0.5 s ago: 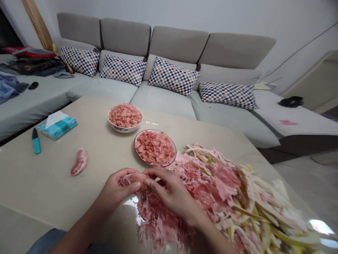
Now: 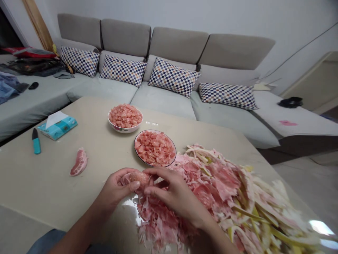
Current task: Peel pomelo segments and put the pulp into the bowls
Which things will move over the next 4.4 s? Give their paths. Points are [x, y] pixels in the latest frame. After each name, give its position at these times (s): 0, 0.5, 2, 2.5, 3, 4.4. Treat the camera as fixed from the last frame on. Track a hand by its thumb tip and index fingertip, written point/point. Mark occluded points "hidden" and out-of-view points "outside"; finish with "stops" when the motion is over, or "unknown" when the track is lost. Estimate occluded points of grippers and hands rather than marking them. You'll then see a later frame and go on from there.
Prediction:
pink pomelo segment: [135, 180] [134, 180] [146, 136] [153, 148] [150, 144] [147, 145]
left hand: [141, 182]/[142, 176] [141, 183]/[142, 176] [152, 136]/[151, 131] [160, 149]/[160, 145] [156, 146]/[156, 141] [153, 139]/[153, 141]
right hand: [144, 186]/[142, 175] [148, 180]/[142, 176] [165, 143]/[160, 140] [159, 149]/[162, 145] [167, 139]/[164, 140] [161, 143]/[159, 142]

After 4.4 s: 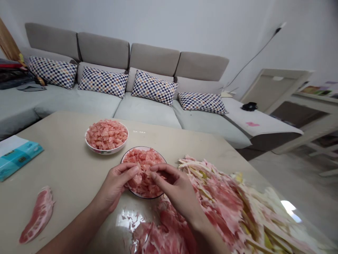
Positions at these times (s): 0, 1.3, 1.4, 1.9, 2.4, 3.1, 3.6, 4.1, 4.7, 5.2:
pink pomelo segment: [135, 176] [132, 180] [131, 180] [127, 167] [122, 165] [126, 161] [124, 164] [128, 170] [143, 186] [145, 192]
left hand: [140, 168]/[142, 169] [145, 177]/[149, 176] [143, 176]/[148, 178] [134, 164]/[137, 160] [129, 161]/[133, 161] [129, 161]/[134, 154] [129, 159]/[130, 161] [128, 158]/[134, 166] [154, 191]/[156, 177] [150, 198]/[158, 183]
right hand: [151, 173]/[149, 170] [150, 172]/[147, 170] [151, 172]/[148, 171] [153, 168]/[148, 165] [145, 161]/[133, 157] [138, 158]/[132, 156] [148, 159]/[143, 157] [151, 166]/[144, 165] [162, 188]/[153, 184] [162, 193]/[154, 189]

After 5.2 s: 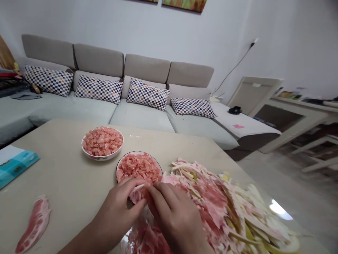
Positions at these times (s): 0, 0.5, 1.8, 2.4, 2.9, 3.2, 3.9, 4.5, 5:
pink pomelo segment: [138, 193] [143, 189] [142, 196] [143, 213] [144, 210] [141, 211] [143, 200] [144, 209] [144, 215]
left hand: [143, 198]/[150, 185] [143, 188]/[146, 178] [147, 195]/[151, 191] [148, 202]/[159, 197] [146, 207]/[154, 200] [148, 207]/[154, 195] [147, 190]/[152, 175] [151, 199]/[155, 185] [148, 196]/[151, 200]
right hand: [153, 193]/[146, 190] [161, 240]/[162, 245] [155, 195]/[151, 199] [161, 208]/[159, 216] [161, 205]/[161, 214] [162, 204]/[162, 209] [163, 191]/[154, 182] [149, 203]/[159, 218] [154, 204]/[162, 222]

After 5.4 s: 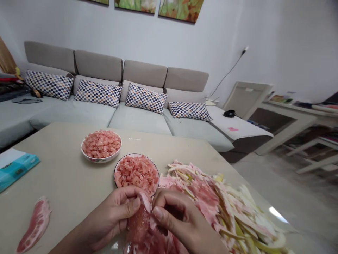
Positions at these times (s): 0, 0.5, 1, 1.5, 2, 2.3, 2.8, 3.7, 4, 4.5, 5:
pink pomelo segment: [140, 217] [140, 224] [139, 226] [135, 216] [134, 196] [134, 195] [132, 190] [137, 189] [129, 178] [139, 184] [133, 183]
left hand: [144, 199]/[148, 205] [146, 207]/[149, 214] [146, 206]/[148, 213] [140, 196]/[140, 195] [135, 184]/[137, 179] [137, 184]/[138, 180] [134, 181]/[136, 176] [133, 179]/[134, 178] [126, 171]/[127, 169] [143, 196]/[142, 175] [130, 177]/[132, 180]
right hand: [152, 209]/[160, 225] [157, 214]/[169, 229] [161, 213]/[172, 229] [182, 223]/[198, 244] [170, 238]/[153, 237] [160, 242]/[152, 252] unknown

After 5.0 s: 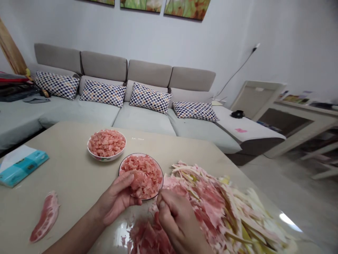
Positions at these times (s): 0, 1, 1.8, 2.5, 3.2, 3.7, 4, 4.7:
pink pomelo segment: [138, 181] [142, 184] [141, 184] [144, 190] [145, 198] [143, 200] stops
left hand: [136, 176]/[138, 179] [138, 178]/[140, 179] [135, 177]/[139, 179] [147, 200]/[147, 193] [148, 207]/[150, 202] [146, 205]/[146, 208] [147, 204]/[145, 209] [144, 201]/[140, 207]
right hand: [161, 199]/[166, 219] [152, 202]/[147, 205] [160, 198]/[153, 209] [168, 202]/[158, 195] [164, 203]/[157, 207] [162, 207]/[151, 203] [161, 207]/[151, 208] [166, 206]/[160, 214]

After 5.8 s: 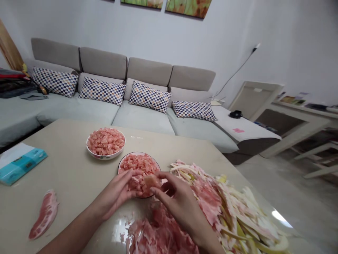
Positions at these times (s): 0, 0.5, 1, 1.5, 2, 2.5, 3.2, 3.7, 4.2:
pink pomelo segment: [139, 183] [124, 183] [118, 182] [125, 165] [107, 164] [97, 205] stops
small chunk of pomelo pulp: [152, 181] [155, 174] [157, 175] [160, 178] [159, 179] [152, 182] [142, 182] [146, 175] [142, 174]
left hand: [135, 172]/[144, 174] [130, 178]/[132, 174] [124, 182]/[124, 177] [136, 164]/[135, 158] [116, 164]/[115, 157] [104, 199]/[103, 195] [142, 180]/[141, 182] [151, 177]/[150, 172] [147, 178]/[147, 174]
right hand: [153, 187]/[152, 179] [156, 179]/[158, 174] [159, 180]/[158, 174] [161, 182]/[161, 176] [162, 184]/[160, 177] [153, 187]/[152, 180] [144, 188]/[144, 179] [150, 177]/[149, 170] [149, 173]/[147, 172]

